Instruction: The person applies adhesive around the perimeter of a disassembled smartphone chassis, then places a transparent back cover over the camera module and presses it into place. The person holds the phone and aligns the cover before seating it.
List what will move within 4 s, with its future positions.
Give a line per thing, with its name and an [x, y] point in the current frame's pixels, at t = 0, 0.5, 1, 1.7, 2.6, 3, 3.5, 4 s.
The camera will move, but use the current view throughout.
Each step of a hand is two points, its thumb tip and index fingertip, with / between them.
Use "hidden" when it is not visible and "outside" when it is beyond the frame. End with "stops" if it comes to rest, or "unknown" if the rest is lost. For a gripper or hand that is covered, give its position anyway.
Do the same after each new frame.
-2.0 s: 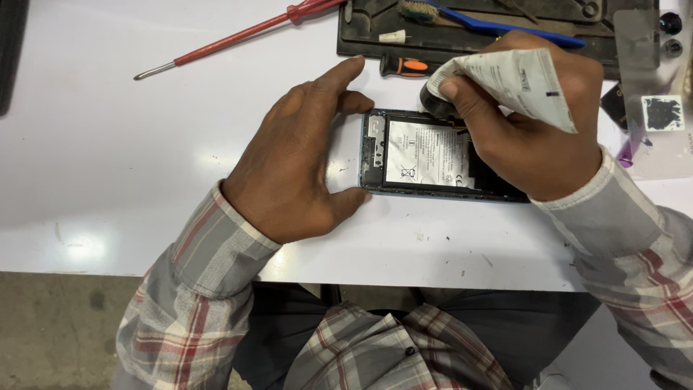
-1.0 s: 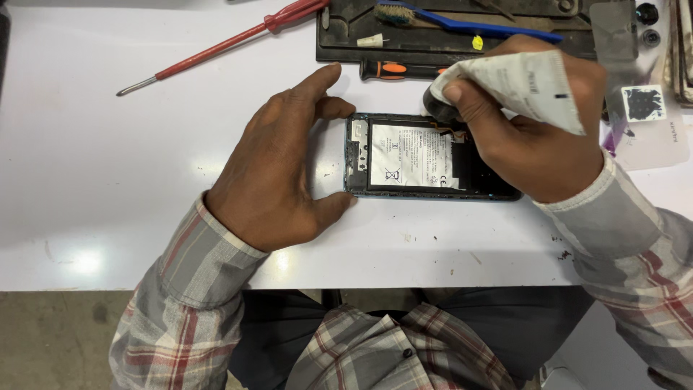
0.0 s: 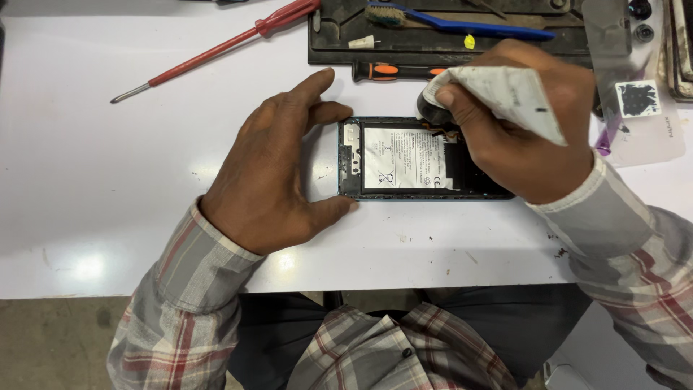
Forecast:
white adhesive tube with black neck: [495, 93] [506, 93] [523, 93] [534, 96] [553, 98] [565, 99] [574, 99] [583, 103]
right hand: [439, 84]/[445, 82] [449, 88]/[460, 85] [463, 87]/[473, 84] [473, 91]/[487, 93] [498, 100]/[508, 100] [501, 89]/[513, 89] [518, 101]/[530, 102] [520, 94]/[529, 95]

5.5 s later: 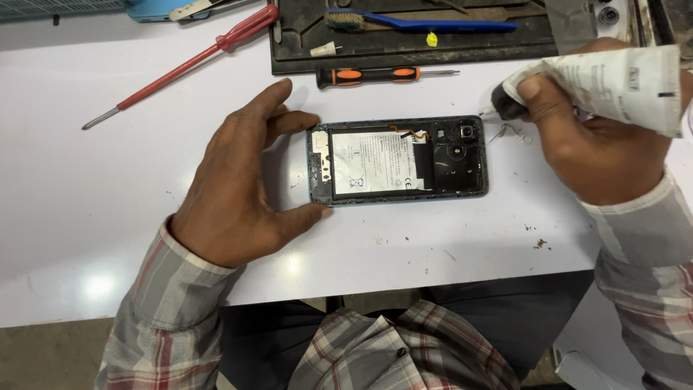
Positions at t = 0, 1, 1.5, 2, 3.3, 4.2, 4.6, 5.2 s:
white adhesive tube with black neck: [593, 87] [597, 116] [598, 135] [600, 158] [592, 198] [560, 201] [555, 203] [537, 203]
right hand: [530, 92]/[537, 87] [529, 114]/[544, 104] [531, 128]/[543, 126] [528, 144]/[543, 146] [518, 170]/[527, 168] [488, 170]/[492, 167] [482, 170]/[487, 164] [465, 171]/[474, 165]

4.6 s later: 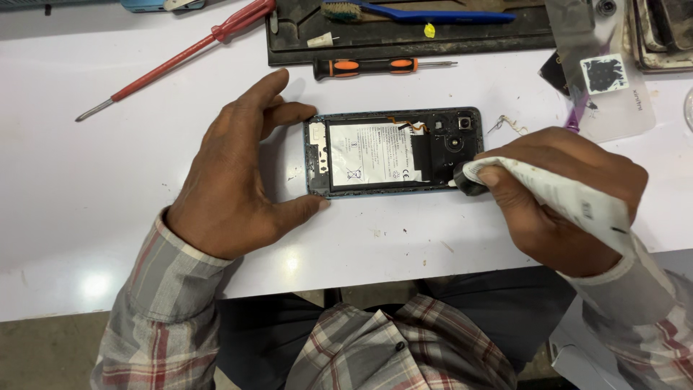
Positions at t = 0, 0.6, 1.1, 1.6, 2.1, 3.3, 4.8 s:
white adhesive tube with black neck: [552, 195] [534, 194] [514, 199] [495, 202] [473, 202] [432, 202] [391, 205]
right hand: [480, 163]/[485, 157] [462, 164]/[472, 158] [451, 169]/[459, 158] [429, 166]/[432, 157] [415, 174]/[421, 161] [385, 179]/[381, 165] [361, 188]/[347, 167]

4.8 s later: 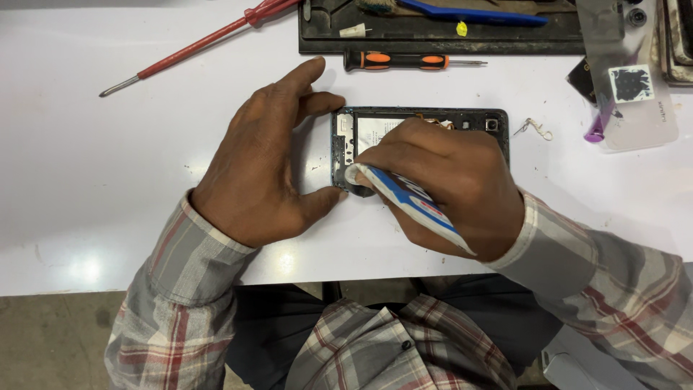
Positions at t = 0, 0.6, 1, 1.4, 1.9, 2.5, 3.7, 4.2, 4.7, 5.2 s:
white adhesive tube with black neck: [407, 202] [403, 190] [513, 100] [655, 59] [542, 110] [434, 163] [477, 169] [486, 175] [490, 176] [512, 177]
left hand: [332, 193]/[315, 65] [335, 195]/[317, 63] [334, 196]/[318, 65] [331, 198]/[314, 69] [334, 196]/[317, 68] [344, 190]/[330, 64] [335, 192]/[321, 64] stops
right hand: [377, 183]/[366, 161] [365, 176]/[355, 153] [429, 122]/[424, 112] [607, 66]/[571, 77] [468, 133]/[462, 126] [385, 169]/[379, 152] [427, 173]/[424, 157] [429, 169]/[427, 156] [434, 170]/[433, 158] [451, 169]/[451, 158]

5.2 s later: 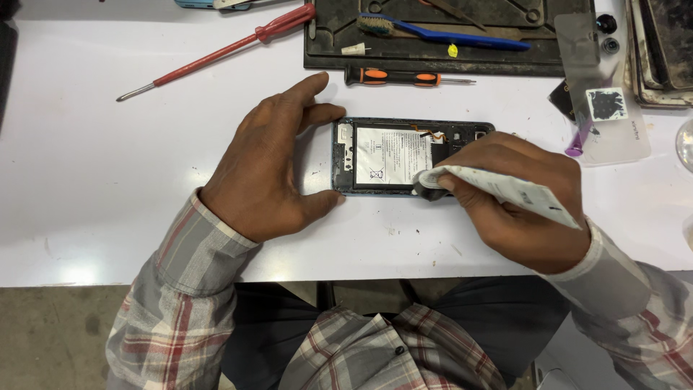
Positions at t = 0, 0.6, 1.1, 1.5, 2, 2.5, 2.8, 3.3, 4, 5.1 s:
white adhesive tube with black neck: [500, 188] [523, 193] [541, 195] [572, 196] [603, 201] [610, 191] [608, 181] [607, 165] [599, 122] [535, 99]
right hand: [443, 179]/[443, 170] [462, 178]/[461, 172] [482, 180]/[481, 173] [505, 180]/[510, 176] [531, 182]/[541, 174] [543, 176]/[552, 170] [540, 167]/[551, 163] [540, 153]/[552, 145] [541, 120]/[551, 116] [482, 94]/[490, 93]

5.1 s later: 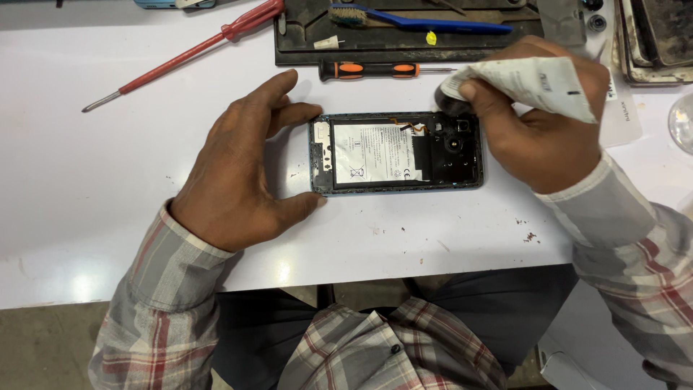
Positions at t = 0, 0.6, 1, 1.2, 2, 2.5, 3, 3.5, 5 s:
white adhesive tube with black neck: [522, 83] [471, 77] [452, 75] [430, 76] [422, 76] [420, 74] [384, 78] [381, 80] [364, 124]
right hand: [467, 81]/[475, 80] [424, 79]/[424, 75] [405, 75]/[407, 71] [391, 79]/[396, 77] [383, 80]/[389, 78] [382, 80]/[386, 77] [352, 86]/[355, 77] [350, 88]/[353, 82] [340, 129]/[331, 118]

